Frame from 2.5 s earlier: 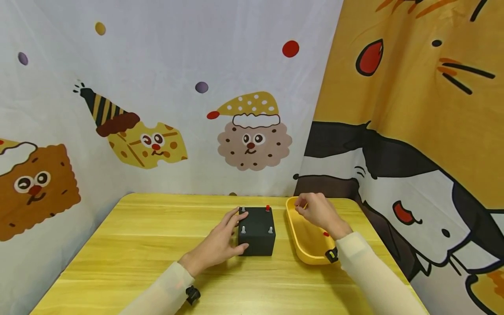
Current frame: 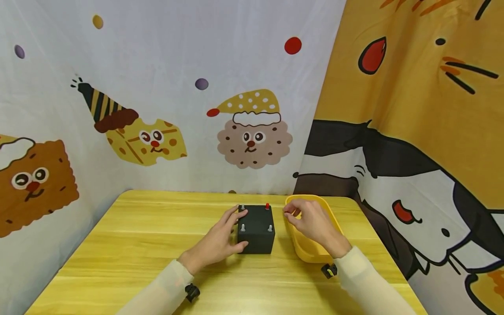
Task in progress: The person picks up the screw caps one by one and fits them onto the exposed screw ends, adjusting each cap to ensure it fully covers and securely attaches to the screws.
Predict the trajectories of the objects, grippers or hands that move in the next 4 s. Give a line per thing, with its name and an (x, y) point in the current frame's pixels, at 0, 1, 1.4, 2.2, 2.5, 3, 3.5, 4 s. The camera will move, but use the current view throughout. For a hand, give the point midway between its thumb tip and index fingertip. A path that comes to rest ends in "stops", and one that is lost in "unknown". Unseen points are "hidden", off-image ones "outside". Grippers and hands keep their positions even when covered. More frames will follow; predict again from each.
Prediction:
small red screw cap: (284, 214) (280, 217) (278, 218) (275, 219) (273, 220) (271, 221) stops
right hand: (286, 216) (281, 220) (279, 221) (275, 222) (273, 223) (271, 224) stops

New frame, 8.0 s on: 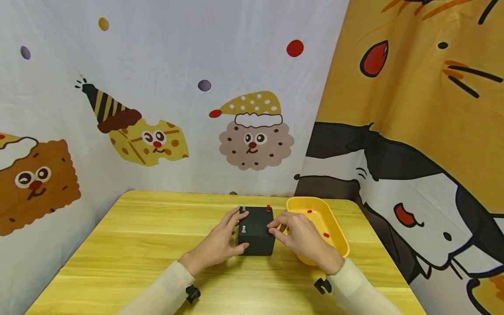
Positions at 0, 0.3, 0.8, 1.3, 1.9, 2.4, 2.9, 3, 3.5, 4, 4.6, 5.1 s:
right hand: (270, 232) (271, 232) (271, 233) (271, 233) (274, 231) (279, 227) (286, 224) (287, 223) (292, 219) (298, 215) (303, 213) (306, 211)

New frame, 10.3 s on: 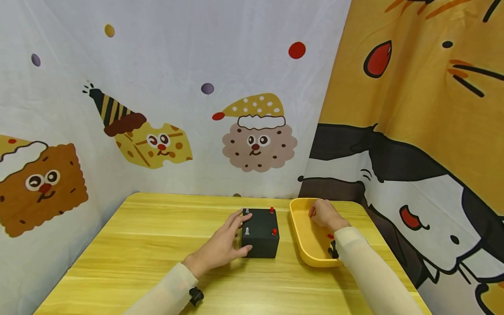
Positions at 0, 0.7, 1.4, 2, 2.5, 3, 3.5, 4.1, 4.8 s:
small red screw cap: (312, 214) (311, 214) (311, 211) (311, 209) (310, 210) (308, 211) (305, 210) (301, 211) (297, 210)
right hand: (314, 218) (314, 217) (313, 214) (313, 212) (313, 213) (310, 214) (308, 214) (303, 214) (298, 213)

